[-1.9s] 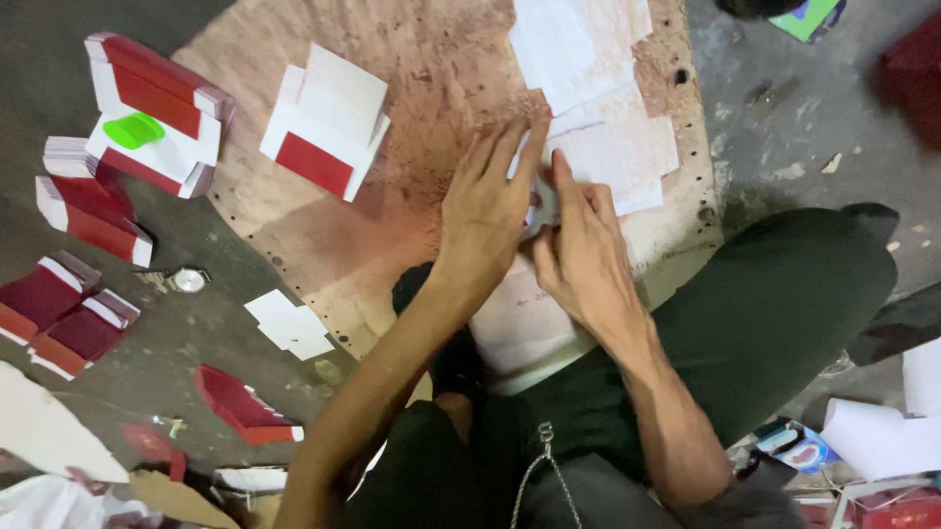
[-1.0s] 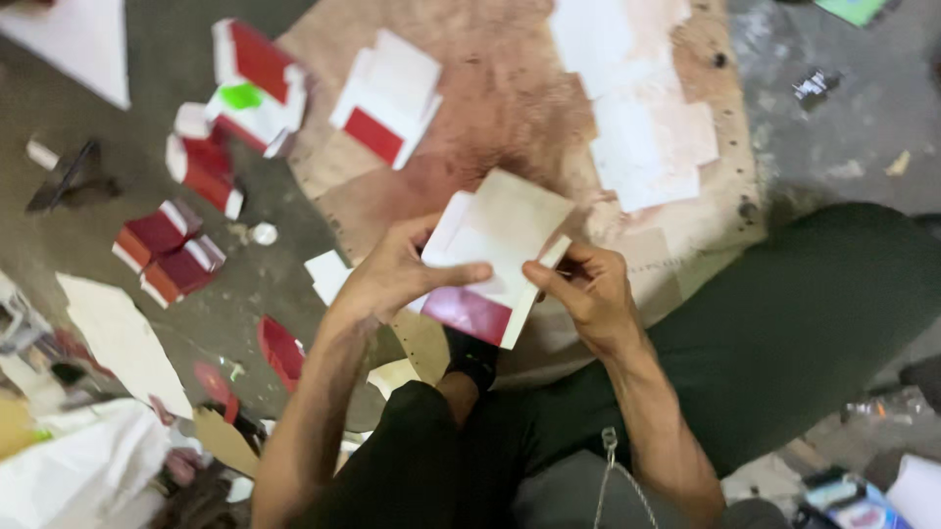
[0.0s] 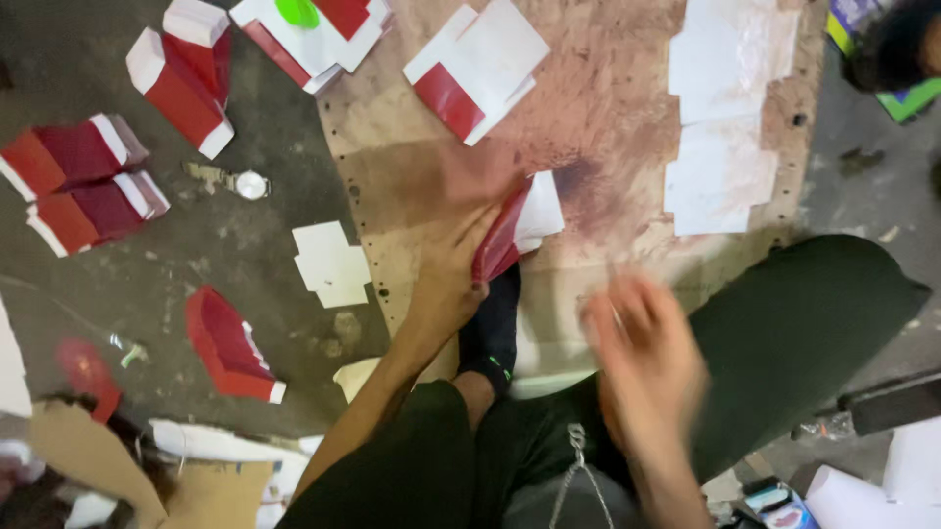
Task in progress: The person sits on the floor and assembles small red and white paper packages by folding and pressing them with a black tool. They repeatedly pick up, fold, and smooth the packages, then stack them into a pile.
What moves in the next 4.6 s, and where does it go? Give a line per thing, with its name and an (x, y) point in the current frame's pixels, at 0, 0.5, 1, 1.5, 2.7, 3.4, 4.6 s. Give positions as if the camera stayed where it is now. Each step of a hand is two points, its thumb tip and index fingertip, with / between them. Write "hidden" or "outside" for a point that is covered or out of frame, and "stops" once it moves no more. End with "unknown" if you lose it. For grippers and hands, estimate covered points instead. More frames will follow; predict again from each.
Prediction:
stack of red and white box blanks: (518, 225) (499, 201) (526, 199) (554, 225) (534, 226) (539, 240) (510, 208)
left hand: (479, 252)/(491, 198) (494, 242)/(495, 216) (507, 238)/(505, 214) (517, 239)/(518, 209) (508, 229)/(495, 203) (499, 234)/(493, 201) (502, 226)/(495, 213)
right hand: (607, 299)/(608, 276) (561, 253)/(574, 235) (567, 267)/(566, 247) (579, 257)/(577, 241) (580, 240)/(579, 225) (573, 258)/(566, 241) (568, 263)/(574, 240)

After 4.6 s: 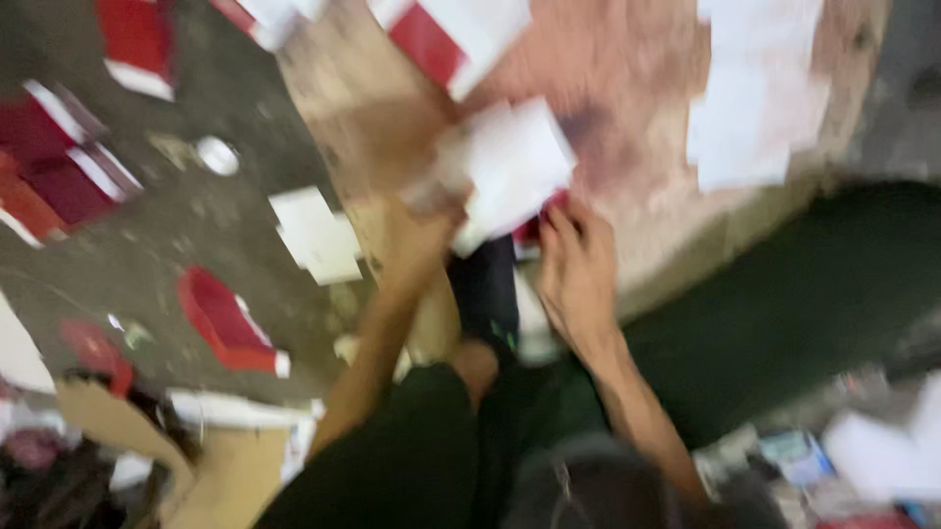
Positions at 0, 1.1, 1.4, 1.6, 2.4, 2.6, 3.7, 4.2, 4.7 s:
stack of red and white box blanks: (497, 169) (524, 198) (496, 173) (519, 193) (490, 153) (486, 161) (489, 161) (484, 236) (518, 201)
left hand: (490, 191)/(482, 176) (496, 198)/(485, 175) (486, 193)/(481, 184) (489, 193)/(482, 174) (483, 204)/(458, 182) (484, 186)/(467, 161) (454, 182)/(435, 166) (461, 235)/(457, 191) (481, 211)/(461, 188)
right hand: (565, 225)/(570, 199) (567, 210)/(564, 188) (559, 220)/(564, 194) (555, 219)/(556, 195) (556, 220)/(555, 194) (550, 216)/(556, 186) (574, 241)/(579, 215) (545, 219)/(543, 188) (580, 206)/(574, 186)

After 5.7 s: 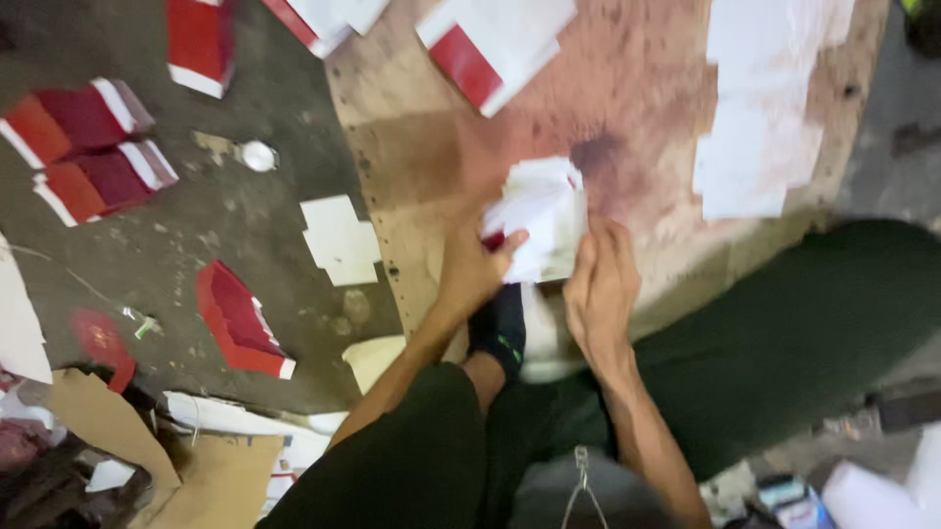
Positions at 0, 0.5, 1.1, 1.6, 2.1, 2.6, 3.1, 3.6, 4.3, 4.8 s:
stack of red and white box blanks: (532, 220) (524, 224) (508, 199) (502, 178) (506, 202) (543, 235) (462, 194) (524, 223) (491, 252) (504, 245)
left hand: (510, 203)/(496, 183) (501, 224)/(474, 188) (510, 234)/(495, 220) (499, 242)/(482, 215) (497, 228)/(485, 208) (520, 246)/(516, 235) (472, 222)/(467, 228) (491, 217)/(481, 199) (463, 248)/(459, 227) (476, 243)/(467, 213)
right hand: (576, 236)/(577, 205) (578, 234)/(580, 201) (561, 261)/(567, 238) (558, 253)/(566, 233) (554, 264)/(564, 239) (563, 256)/(574, 244) (536, 261)/(545, 235) (552, 260)/(565, 227) (561, 247)/(584, 219) (567, 242)/(587, 233)

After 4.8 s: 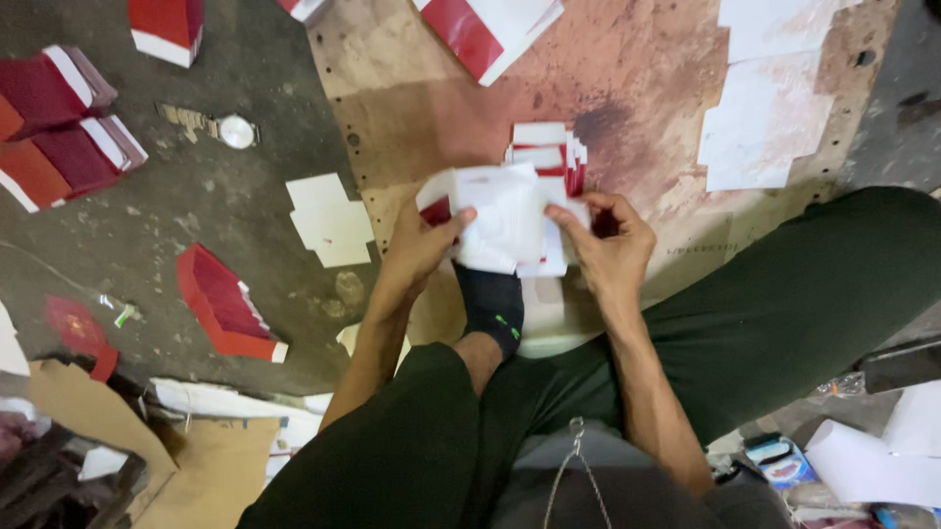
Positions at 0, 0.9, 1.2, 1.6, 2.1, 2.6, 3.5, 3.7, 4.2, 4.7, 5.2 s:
stack of red and white box blanks: (497, 216) (522, 194) (513, 190) (522, 167) (492, 181) (532, 175) (515, 186) (485, 127) (498, 147) (519, 183) (468, 147)
left hand: (468, 214)/(458, 183) (496, 204)/(487, 178) (463, 167)/(454, 141) (503, 178)/(486, 147) (451, 184)/(438, 167) (507, 176)/(496, 156) (498, 189)/(476, 162) (500, 204)/(483, 184) (498, 181)/(485, 160) (486, 193)/(467, 181) (505, 198)/(494, 191)
right hand: (562, 212)/(582, 203) (590, 205)/(597, 204) (562, 223)/(564, 208) (564, 219)/(569, 199) (566, 321)/(573, 298) (566, 227)/(579, 206) (562, 215)/(569, 185) (556, 228)/(562, 206) (553, 233)/(562, 208) (564, 218)/(582, 207) (538, 228)/(549, 204)

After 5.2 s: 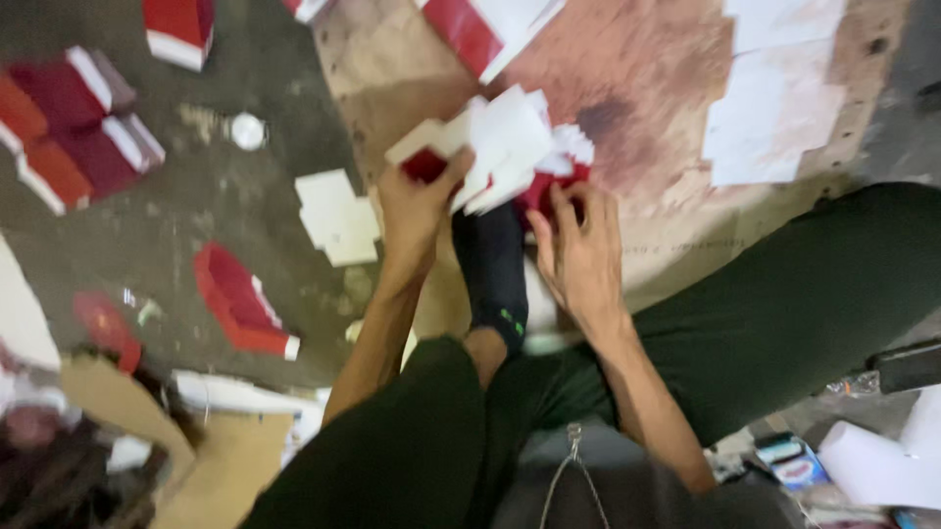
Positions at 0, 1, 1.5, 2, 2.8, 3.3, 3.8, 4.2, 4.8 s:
stack of red and white box blanks: (478, 150) (468, 172) (489, 187) (458, 168) (547, 197) (546, 179) (557, 195) stops
stack of red and white box blanks: (490, 28) (490, 28) (490, 28) (490, 28) (490, 28) (490, 28) outside (500, 59) (524, 181)
left hand: (514, 201)/(503, 194) (491, 182)/(481, 169) (517, 187)/(508, 186) (454, 176)/(466, 161) (546, 213)/(529, 179) (551, 207)/(550, 160) (516, 101)/(505, 54) (501, 92)/(475, 64) (523, 214)/(527, 175)
right hand: (545, 231)/(556, 207) (550, 233)/(563, 203) (557, 234)/(567, 203) (563, 230)/(568, 205) (575, 228)/(574, 211) (567, 190)/(573, 148) (557, 6)/outside (559, 88)/(582, 55) (566, 192)/(586, 192)

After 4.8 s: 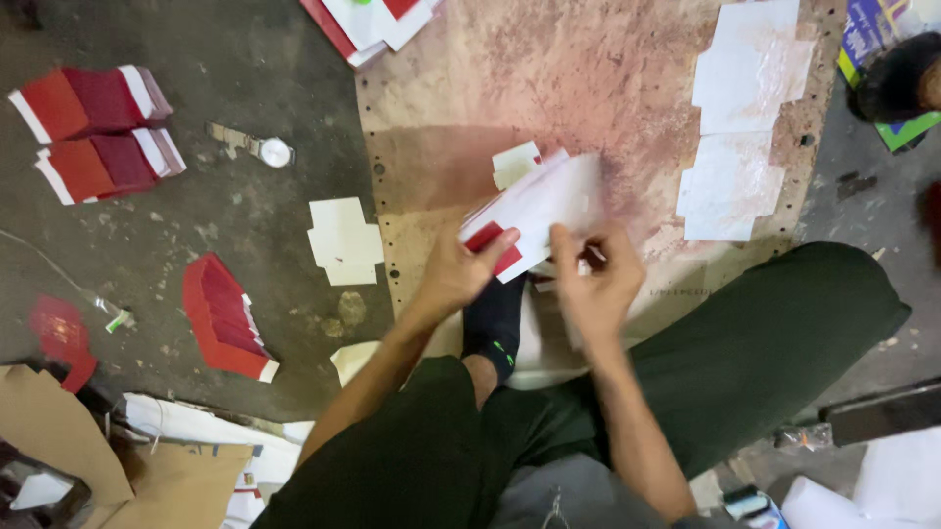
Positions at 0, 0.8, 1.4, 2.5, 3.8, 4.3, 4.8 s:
stack of red and white box blanks: (532, 213) (515, 215) (501, 192) (512, 215) (515, 224) (521, 219) (520, 203)
left hand: (521, 246)/(527, 213) (481, 222)/(481, 198) (488, 239)/(483, 224) (490, 226)/(487, 204) (488, 231)/(479, 213) (494, 217)/(475, 195) (497, 211)/(481, 190)
right hand: (560, 230)/(576, 232) (554, 293)/(557, 272) (561, 272)/(558, 254) (555, 241)/(560, 215) (553, 244)/(561, 218) stops

